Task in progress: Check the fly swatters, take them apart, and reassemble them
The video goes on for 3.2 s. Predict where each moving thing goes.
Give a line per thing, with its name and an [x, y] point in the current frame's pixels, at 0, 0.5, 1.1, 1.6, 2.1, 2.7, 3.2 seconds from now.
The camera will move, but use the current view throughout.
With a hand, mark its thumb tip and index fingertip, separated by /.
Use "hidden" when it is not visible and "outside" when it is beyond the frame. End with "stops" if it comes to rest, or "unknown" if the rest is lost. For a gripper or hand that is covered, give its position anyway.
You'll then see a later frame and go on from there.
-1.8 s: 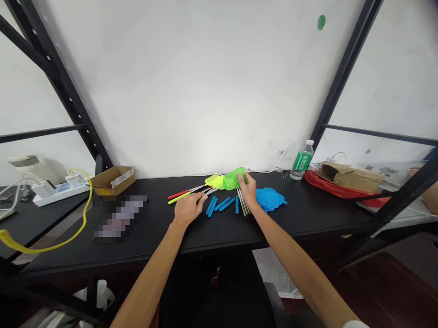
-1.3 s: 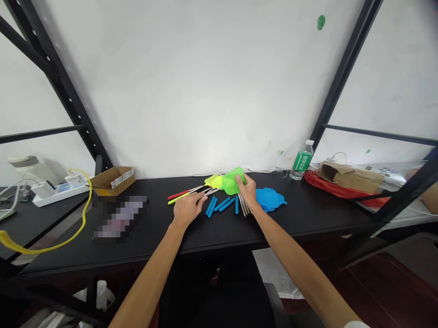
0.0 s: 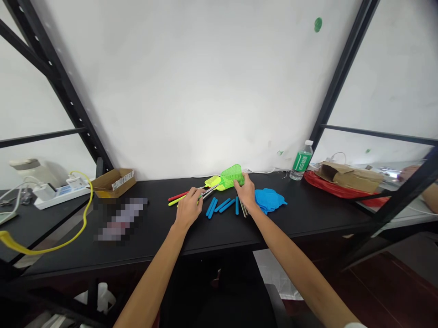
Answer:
green fly swatter head: [231, 177] [229, 178] [224, 174] [220, 173] [218, 183] stops
metal swatter rod with green handle: [201, 196] [200, 197] [197, 192] [197, 192] [195, 198] [188, 206] [188, 206]
left hand: [201, 197]/[205, 192] [198, 196]/[203, 191] [193, 195]/[197, 188] [194, 195]/[197, 190] [193, 198]/[197, 196] [213, 209]/[215, 204] [212, 209]/[215, 202]
right hand: [236, 181]/[238, 174] [235, 181]/[239, 177] [236, 181]/[233, 176] [235, 181]/[229, 183] [233, 182]/[229, 185] [237, 190]/[236, 192] [236, 191]/[235, 192]

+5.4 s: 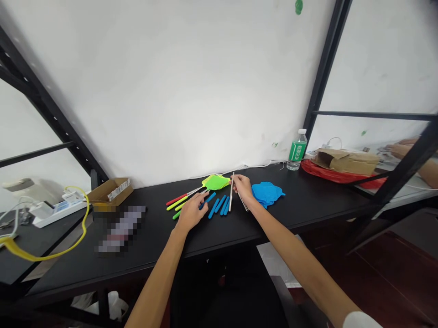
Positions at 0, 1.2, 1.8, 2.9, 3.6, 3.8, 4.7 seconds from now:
blue handle grip: [209, 199] [206, 199] [207, 198] [201, 201] stops
metal swatter rod: [231, 192] [227, 185] [226, 185] [218, 188] [217, 188] [214, 190] [213, 191]
right hand: [233, 177]/[230, 179] [240, 172]/[238, 176] [238, 173]/[236, 177] [231, 175]/[228, 177] [232, 175]/[227, 176] [224, 182]/[221, 184] [222, 184]/[223, 188]

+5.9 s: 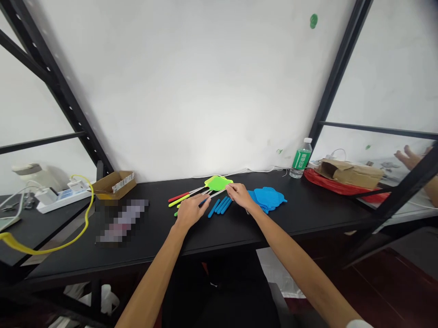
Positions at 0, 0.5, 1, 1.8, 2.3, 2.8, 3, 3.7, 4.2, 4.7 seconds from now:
blue fly swatter head: [269, 197] [269, 197] [259, 198] [245, 168] [234, 174] [235, 175] stops
right hand: [226, 186]/[231, 196] [252, 199]/[262, 185] [259, 196]/[264, 191] [243, 173]/[246, 176] [238, 179]/[241, 176] [239, 181]/[244, 173] [242, 180]/[248, 175] stops

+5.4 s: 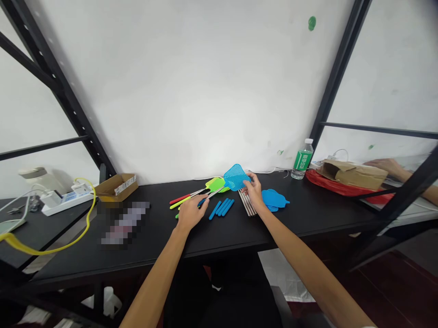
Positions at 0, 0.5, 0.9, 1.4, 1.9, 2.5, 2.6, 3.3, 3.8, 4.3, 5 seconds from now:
blue handle grip: [201, 203] [200, 203] [199, 205] [197, 204] [197, 203] [197, 204] [196, 204] [175, 214] stops
metal swatter rod: [214, 193] [214, 193] [213, 193] [213, 193] [211, 193] [210, 193] [208, 192] [201, 197] [197, 199] [197, 199] hidden
blue fly swatter head: [236, 178] [235, 178] [235, 179] [235, 180] [234, 181] [232, 179] [227, 177] [219, 185] stops
blue handle grip: [215, 210] [215, 210] [215, 210] [215, 210] [215, 210] [215, 210] [215, 210] [215, 210] [216, 208] [213, 205] [210, 195]
metal swatter rod: [244, 204] [244, 204] [244, 204] [244, 204] [244, 204] [244, 204] [244, 204] [244, 204] [244, 205] [240, 199] [237, 183]
left hand: [207, 200]/[209, 196] [207, 200]/[208, 196] [206, 200]/[208, 195] [206, 200]/[207, 195] [205, 200]/[206, 196] [205, 198]/[204, 195] [203, 196]/[202, 194] [194, 199]/[197, 198] [215, 212]/[215, 206] [210, 208]/[215, 197] [205, 200]/[209, 194]
right hand: [244, 181]/[246, 176] [244, 182]/[245, 177] [243, 183]/[245, 178] [244, 183]/[244, 179] [244, 184]/[244, 181] [240, 186]/[240, 176] [238, 187]/[237, 176] [240, 191]/[236, 190] [240, 194]/[242, 196] [240, 188]/[241, 194] [245, 180]/[244, 181]

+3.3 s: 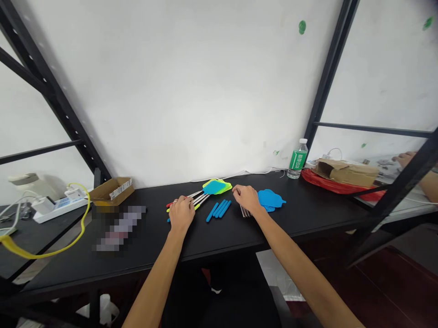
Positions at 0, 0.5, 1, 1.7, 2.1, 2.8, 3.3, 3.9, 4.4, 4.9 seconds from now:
blue handle grip: [211, 212] [213, 210] [210, 207] [207, 197] [208, 196] [209, 198] [209, 199] [210, 199] [208, 202] [203, 201]
metal swatter rod: [242, 210] [241, 206] [235, 200] [232, 185] [233, 186] [233, 187] [233, 186] [234, 186] [227, 190] [218, 192]
left hand: [191, 202]/[194, 200] [212, 214]/[212, 208] [207, 210]/[211, 198] [202, 202]/[206, 196] [202, 202]/[206, 196] [202, 203]/[207, 197] [203, 203]/[207, 198] [204, 203]/[208, 198] [207, 205]/[210, 199] [204, 204]/[207, 197]
right hand: [237, 192]/[233, 192] [237, 195]/[239, 197] [237, 189]/[237, 195] [241, 181]/[240, 182] [241, 182]/[240, 183] [239, 182]/[239, 183] [237, 182]/[236, 184] [235, 181]/[233, 186] [228, 187]/[225, 188] [231, 185]/[228, 187]

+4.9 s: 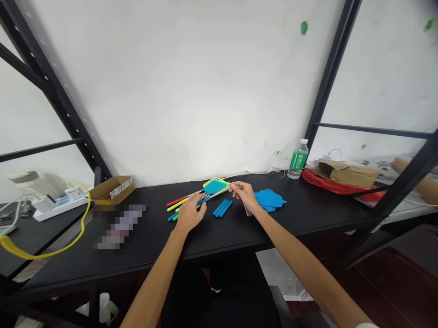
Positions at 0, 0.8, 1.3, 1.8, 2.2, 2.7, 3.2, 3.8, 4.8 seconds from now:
blue fly swatter head: [271, 198] [271, 198] [271, 198] [271, 198] [271, 198] [271, 198] [271, 198] [271, 198] [262, 179]
right hand: [231, 185]/[229, 186] [227, 190]/[231, 202] [227, 191]/[229, 199] [228, 191]/[227, 194] [226, 194]/[226, 198] [226, 194]/[225, 198] [229, 191]/[228, 194] [265, 205]/[265, 185] [264, 176]/[265, 178]

